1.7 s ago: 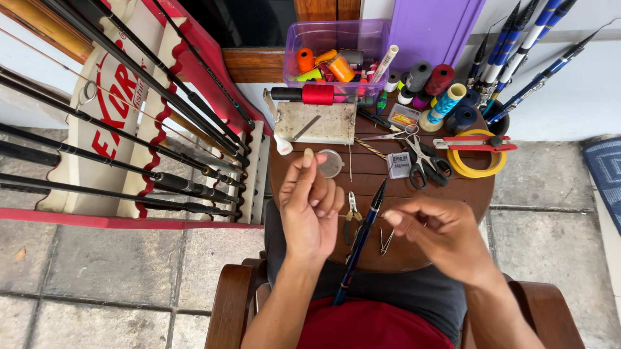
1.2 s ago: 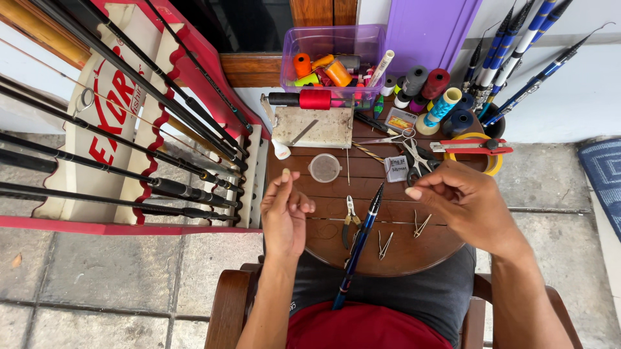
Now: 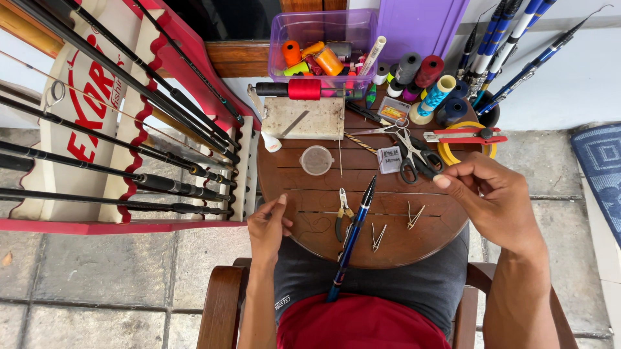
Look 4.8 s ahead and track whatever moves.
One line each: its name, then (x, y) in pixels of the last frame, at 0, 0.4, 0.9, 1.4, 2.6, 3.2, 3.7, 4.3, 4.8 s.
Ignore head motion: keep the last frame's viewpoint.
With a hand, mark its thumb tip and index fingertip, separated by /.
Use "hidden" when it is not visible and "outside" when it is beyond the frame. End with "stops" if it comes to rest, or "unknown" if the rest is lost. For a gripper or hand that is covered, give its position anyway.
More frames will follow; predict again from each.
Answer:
thin dark thread: (359, 192) (370, 199) (381, 215) (384, 214) (388, 210) (446, 201) (343, 223) (371, 216) (433, 206)
left hand: (282, 199)/(286, 196) (304, 199)/(282, 178) (374, 215)/(381, 218) (377, 216)/(383, 216) (375, 216)/(377, 213) (321, 231)/(325, 230) (319, 232)/(323, 230) (343, 217)/(341, 221) (276, 220)/(283, 213)
right hand: (439, 180)/(443, 182) (402, 197)/(407, 195) (390, 215)/(393, 215) (391, 215)/(393, 216) (402, 210)/(400, 216) (563, 186)/(560, 201) (503, 191)/(521, 182) (400, 230)/(402, 240) unknown

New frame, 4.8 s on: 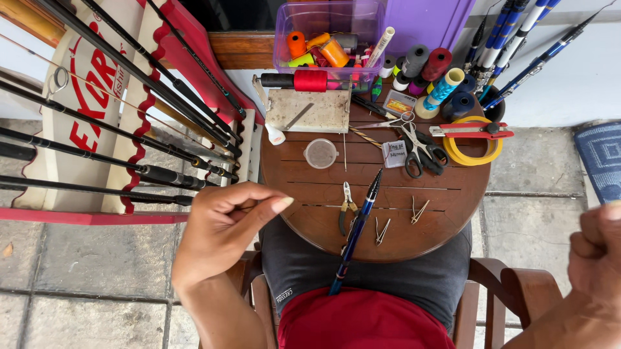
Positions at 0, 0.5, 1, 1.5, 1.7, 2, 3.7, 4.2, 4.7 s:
thin dark thread: (446, 202) (316, 200) (386, 202) (438, 187) (432, 187) (356, 179) hidden hidden hidden
left hand: (286, 214)/(293, 207) (286, 207)/(293, 199) (370, 203)/(372, 203) (317, 181)/(322, 178) (290, 175)/(296, 170) (331, 182)/(337, 181) outside (323, 37)/(321, 26) (370, 33)/(361, 6)

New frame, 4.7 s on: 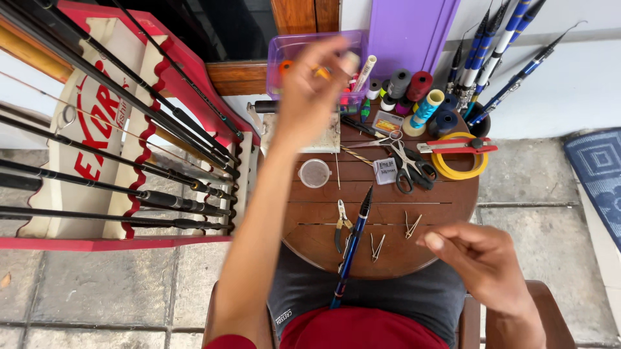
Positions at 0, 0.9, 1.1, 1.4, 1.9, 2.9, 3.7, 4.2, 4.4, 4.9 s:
blue and black telescopic fishing rod: (352, 247) (352, 247) (352, 247) (352, 247) (352, 247) (353, 269) (360, 264) (362, 235) (363, 230) (366, 228)
left hand: (349, 67)/(341, 43) (337, 240)/(338, 247) (388, 246)/(385, 254) (371, 230)/(368, 240) (384, 229)/(361, 201) (367, 227)/(379, 214) (372, 242)/(381, 227) (402, 210)/(400, 189) (400, 192)/(401, 185) (396, 188)/(398, 175)
right hand: (432, 247)/(424, 239) (438, 235)/(434, 238) (408, 249)/(398, 217) (387, 247)/(382, 251) (404, 225)/(399, 226) (396, 221)/(389, 225) (418, 208)/(408, 211) (414, 184)/(407, 187) (416, 187)/(410, 189) (414, 179)/(408, 180)

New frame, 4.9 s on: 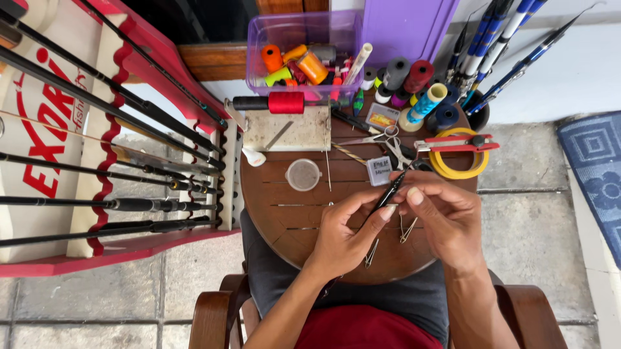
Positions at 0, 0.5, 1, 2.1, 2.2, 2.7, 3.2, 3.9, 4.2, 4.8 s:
thin dark thread: hidden hidden hidden (395, 204) (395, 206) (391, 206) (387, 188) (381, 187) (379, 187) hidden
left hand: (392, 207)/(394, 191) (388, 204)/(387, 188) (392, 204)/(388, 186) (384, 205)/(385, 175) (384, 207)/(386, 182) (379, 195)/(389, 200) (373, 196)/(385, 189) (379, 190)/(382, 185) (362, 189)/(367, 184) (382, 194)/(386, 189)
right hand: (411, 192)/(404, 193) (407, 203)/(401, 188) (413, 207)/(424, 178) (412, 206)/(430, 177) (410, 211)/(426, 179) (401, 209)/(394, 188) (392, 198)/(392, 188) (383, 196)/(385, 188) (394, 195)/(397, 189) (394, 197)/(396, 188)

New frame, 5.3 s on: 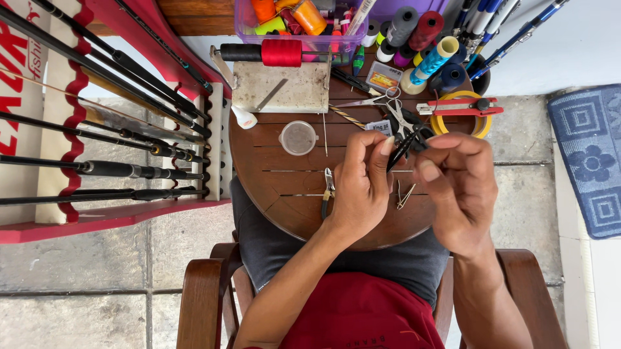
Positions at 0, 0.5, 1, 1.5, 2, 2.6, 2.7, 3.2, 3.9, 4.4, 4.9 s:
left hand: (384, 145)/(389, 146) (392, 153)/(391, 152) (384, 150)/(387, 151) (392, 154)/(391, 156) (394, 155)/(394, 156) (394, 155)/(394, 159) (396, 155)/(395, 158) (399, 158)/(398, 160) (396, 159)/(394, 164) (385, 159)/(382, 152) (405, 172)/(403, 153)
right hand: (429, 165)/(435, 137) (426, 167)/(424, 155) (417, 156)/(413, 157) (425, 165)/(424, 168) (427, 166)/(426, 169) (429, 165)/(428, 172) (429, 167)/(429, 172) (424, 172)/(420, 171) (413, 172)/(408, 174) (411, 166)/(413, 165) (416, 163)/(417, 163)

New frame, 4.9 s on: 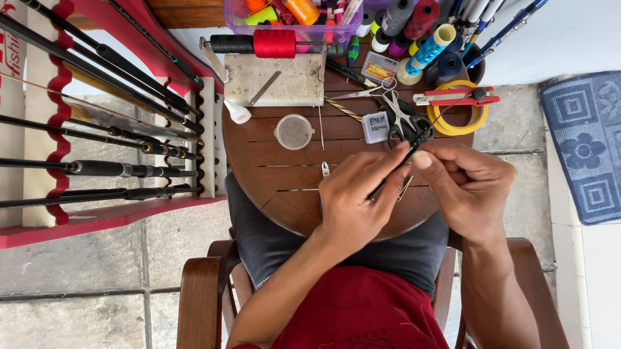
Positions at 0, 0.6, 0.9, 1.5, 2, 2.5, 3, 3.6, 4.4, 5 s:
blue and black telescopic fishing rod: (364, 207) (355, 200) (352, 199) (354, 200) (354, 198) (354, 199) (354, 198) (356, 201) (364, 206) (369, 213)
thin dark thread: hidden (424, 163) (424, 163) (425, 165) (428, 165) (431, 164) (431, 165) (432, 166) (442, 166) hidden
left hand: (406, 165)/(405, 146) (382, 164)/(390, 138) (391, 169)/(388, 139) (381, 164)/(397, 140) (388, 168)/(389, 144) (380, 161)/(398, 154) (381, 160)/(399, 151) (394, 174)/(390, 158) (427, 169)/(421, 173) (418, 168)/(417, 168)
right hand: (417, 155)/(418, 156) (452, 164)/(454, 172) (454, 161)/(457, 168) (458, 163)/(459, 169) (460, 165)/(463, 169) (463, 164)/(464, 168) (464, 167)/(467, 170) (465, 166)/(466, 169) (461, 167)/(462, 172) (411, 167)/(414, 141)

